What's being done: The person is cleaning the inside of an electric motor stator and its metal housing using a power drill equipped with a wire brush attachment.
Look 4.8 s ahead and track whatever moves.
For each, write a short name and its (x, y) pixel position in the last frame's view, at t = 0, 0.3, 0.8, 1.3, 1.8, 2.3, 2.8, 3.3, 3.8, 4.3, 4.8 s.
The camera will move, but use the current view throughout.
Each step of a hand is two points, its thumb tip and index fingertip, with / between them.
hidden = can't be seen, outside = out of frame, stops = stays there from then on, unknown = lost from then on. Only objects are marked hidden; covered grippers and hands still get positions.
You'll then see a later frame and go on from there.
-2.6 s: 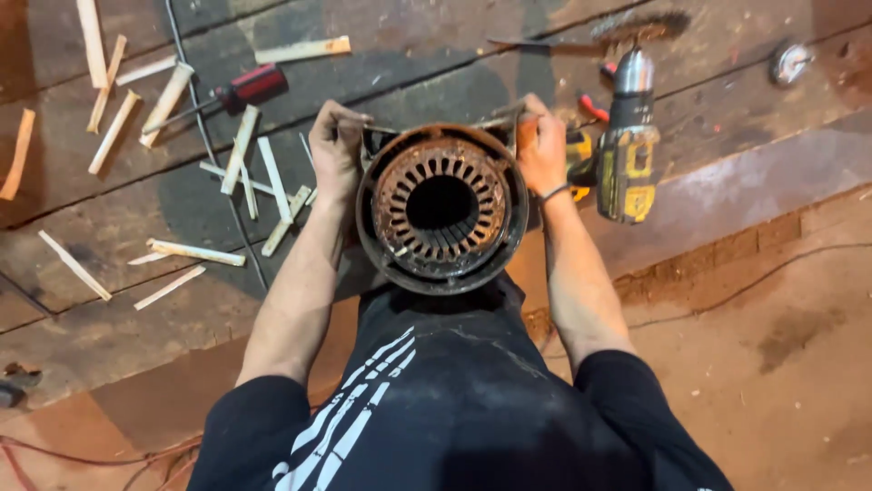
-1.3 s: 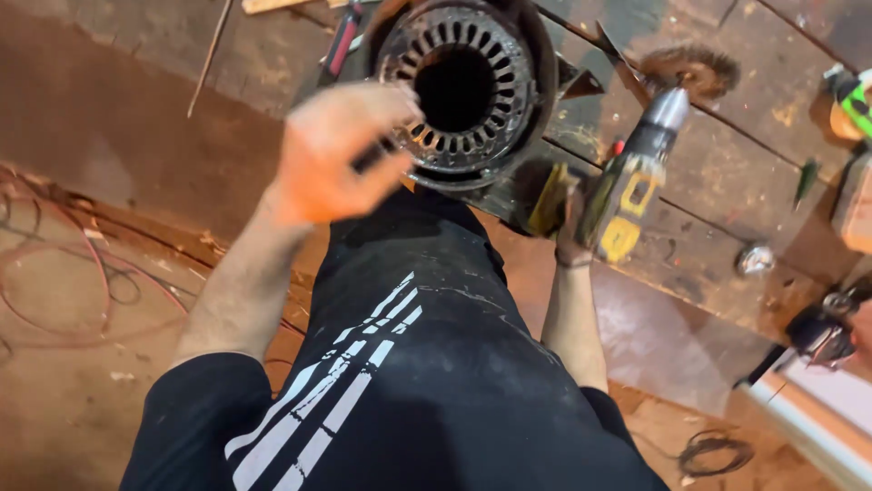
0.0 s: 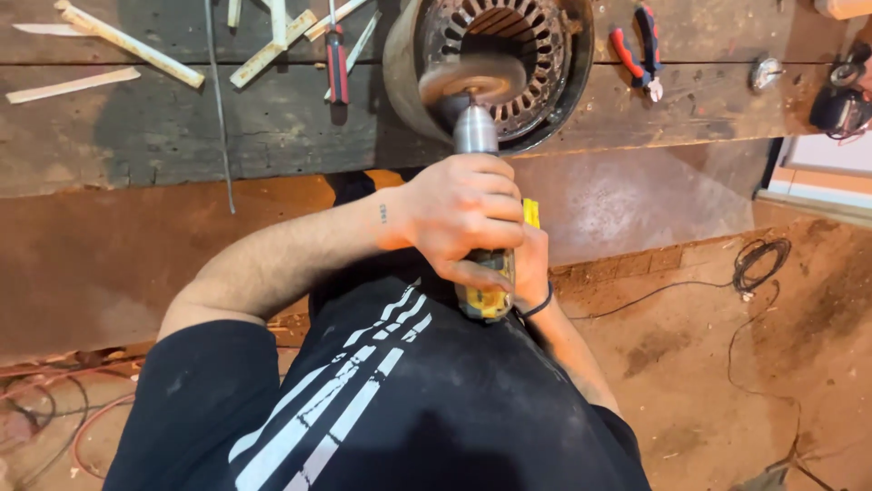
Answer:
yellow cordless drill: (484, 232) (488, 237) (486, 202) (486, 182) (523, 164) (509, 156) (500, 132) (505, 124) (494, 132) (504, 156) (511, 138)
wire wheel brush: (471, 83) (475, 86) (485, 45) (483, 17) outside outside outside outside outside (541, 3) outside
left hand: (503, 288)/(515, 238) (503, 290)/(511, 240) (497, 254)/(515, 208) (493, 223)/(513, 179) (540, 205)/(557, 156) (515, 197)/(535, 145) (512, 176)/(521, 115) (523, 169)/(529, 117) (504, 170)/(513, 126) (501, 200)/(511, 159) (503, 186)/(516, 150)
right hand: (481, 246)/(481, 231) (476, 248)/(483, 229) (478, 219)/(494, 179) (493, 192)/(508, 156) (531, 181)/(542, 142) (510, 164)/(529, 136) (500, 152)/(526, 123) (496, 153)/(532, 128) (489, 174)/(518, 134) (484, 193)/(520, 163) (489, 191)/(517, 161)

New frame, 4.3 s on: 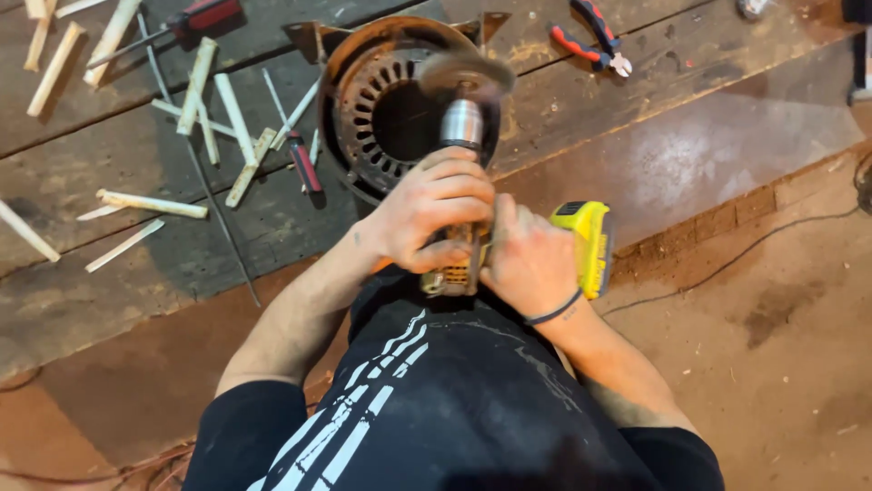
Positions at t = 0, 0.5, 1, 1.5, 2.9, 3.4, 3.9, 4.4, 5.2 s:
yellow cordless drill: (456, 221) (459, 201) (472, 181) (438, 213) (469, 278) (448, 277) (466, 277) (479, 263) (506, 209)
wire wheel brush: (466, 75) (478, 62) (487, 33) (413, 57) (431, 135) (421, 140) (417, 144) (416, 134) (416, 89)
left hand: (466, 259)/(477, 215) (471, 243)/(483, 204) (491, 216)/(498, 177) (458, 244)/(463, 197) (488, 337)/(495, 275) (464, 322)/(474, 270) (483, 309)/(485, 255) (496, 301)/(493, 248) (534, 237)/(519, 191)
right hand: (473, 243)/(499, 211) (481, 238)/(499, 207) (495, 223)/(517, 177) (472, 226)/(484, 190) (493, 276)/(510, 265) (451, 299)/(483, 261) (487, 277)/(501, 242) (498, 269)/(516, 227) (536, 204)/(535, 172)

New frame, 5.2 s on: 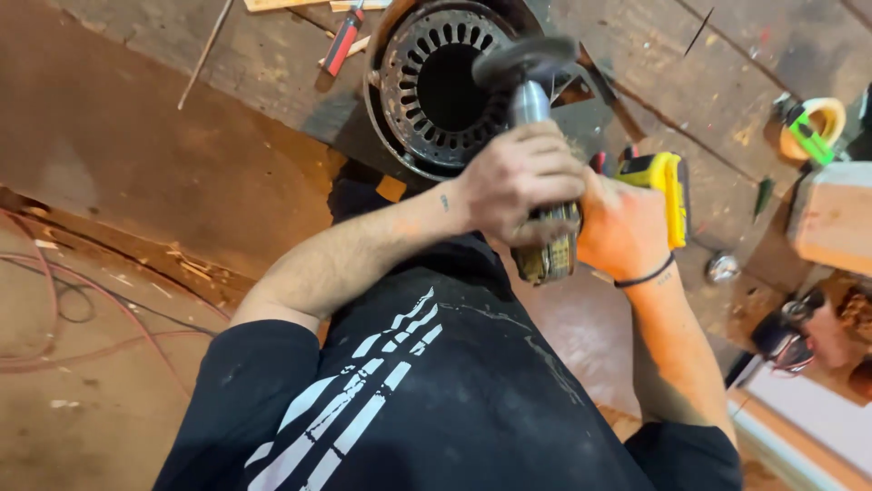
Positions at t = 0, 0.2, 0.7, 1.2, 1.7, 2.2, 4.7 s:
electric motor stator in metal housing: (454, 87) (454, 87) (454, 87) (454, 87) (484, 73) (438, 52) hidden
yellow cordless drill: (542, 205) (551, 186) (545, 185) (534, 196) (706, 221) (640, 206) (680, 172)
wire wheel brush: (525, 61) (533, 43) (527, 39) (493, 59) (773, 81) (670, 81) (729, 31)
left hand: (572, 235)/(574, 192) (584, 205)/(584, 166) (577, 204)/(577, 166) (563, 221)/(565, 178) (447, 135)/(423, 65) (400, 79)/(380, 39) unknown
right hand: (559, 214)/(571, 187) (567, 190)/(575, 160) (571, 194)/(584, 167) (573, 194)/(581, 175) (630, 207)/(645, 181) (606, 203)/(638, 180) (621, 170)/(628, 163)

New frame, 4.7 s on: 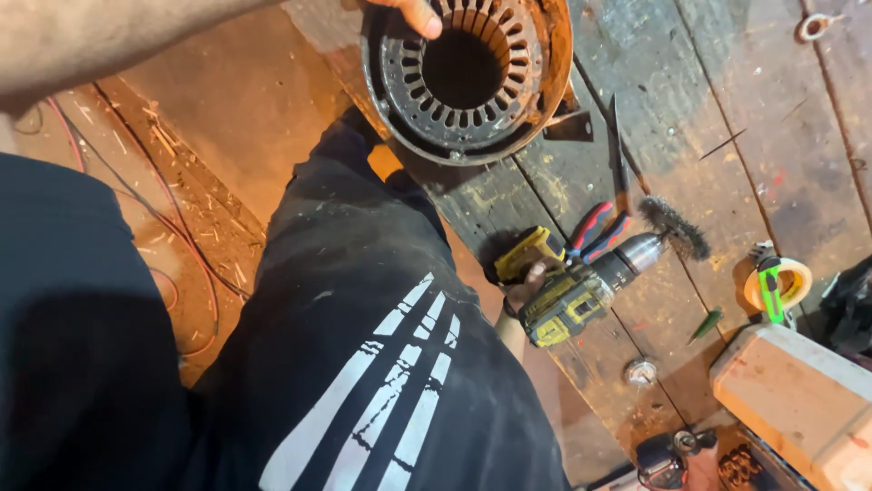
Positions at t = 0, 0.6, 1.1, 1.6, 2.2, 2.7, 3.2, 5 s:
electric motor stator in metal housing: hidden hidden (499, 50) (485, 57) (516, 67) (538, 70) (550, 71) (560, 98)
yellow cordless drill: (572, 300) (583, 299) (587, 299) (578, 308) (588, 301) (671, 273) (795, 117) outside
wire wheel brush: (674, 228) (689, 232) (690, 234) (680, 241) (688, 240) (788, 219) outside hidden
right hand: (535, 266)/(544, 264) (549, 268)/(561, 261) (542, 267)/(554, 265) (546, 280)/(557, 277) (552, 267)/(556, 265) (627, 236)/(639, 237) (764, 73)/(772, 84) (548, 225)/(543, 229)

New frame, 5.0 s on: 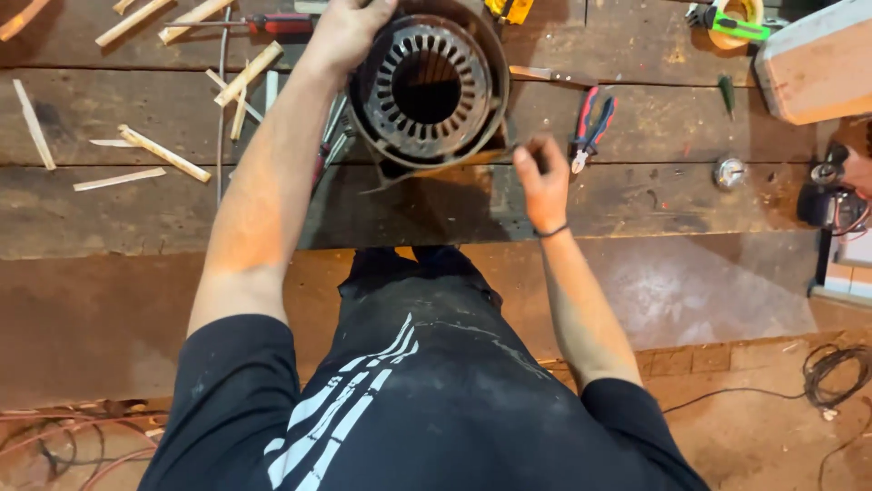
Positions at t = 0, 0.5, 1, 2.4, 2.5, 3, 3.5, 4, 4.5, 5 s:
electric motor stator in metal housing: (428, 87) (442, 101) (457, 115) (467, 105) (492, 88) (406, 99) (441, 262) stops
yellow cordless drill: (510, 10) (510, 10) (510, 10) (510, 10) (510, 10) (510, 10) (510, 10) (510, 10) (510, 10) (658, 38)

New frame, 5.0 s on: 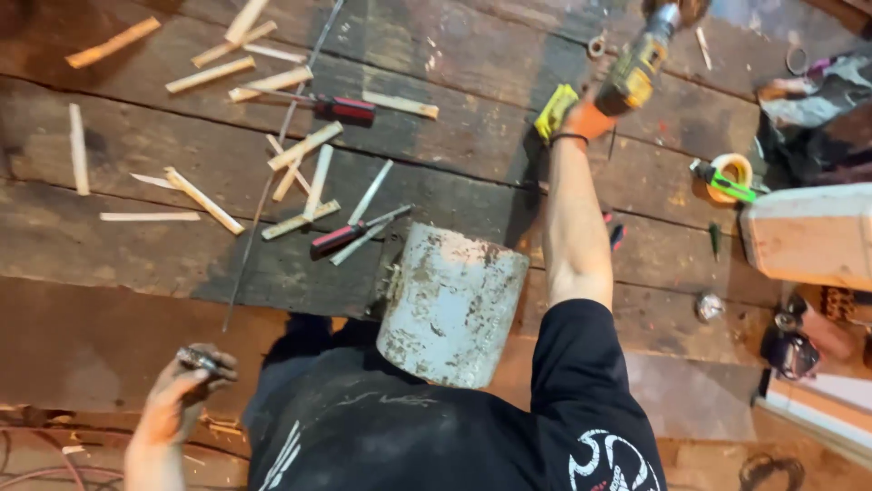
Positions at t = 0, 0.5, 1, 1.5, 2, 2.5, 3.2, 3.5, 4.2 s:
yellow cordless drill: (629, 79) (640, 301) (512, 420) (566, 418) (587, 434) (581, 453) (554, 437) (534, 435) (529, 460)
wire wheel brush: (676, 7) (664, 185) (516, 337) (539, 320) (576, 321) (574, 340) (568, 215) stops
small wire end brush: (204, 361) (241, 345) outside (463, 393) outside outside (343, 424) (345, 428) outside
left hand: (202, 367)/(214, 352) (279, 323)/(271, 304) (415, 445)/(424, 429) (458, 285)/(455, 267) (539, 362)/(563, 361) (596, 373)/(597, 377) (380, 315)/(369, 295) (400, 313)/(394, 299) (447, 385)/(460, 368)
right hand: (601, 68)/(610, 74) (615, 280)/(614, 277) (495, 403)/(514, 395) (541, 407)/(554, 391) (561, 405)/(570, 390) (552, 419)/(563, 408) (546, 418)/(546, 395) (529, 418)/(528, 396) (512, 421)/(516, 407)

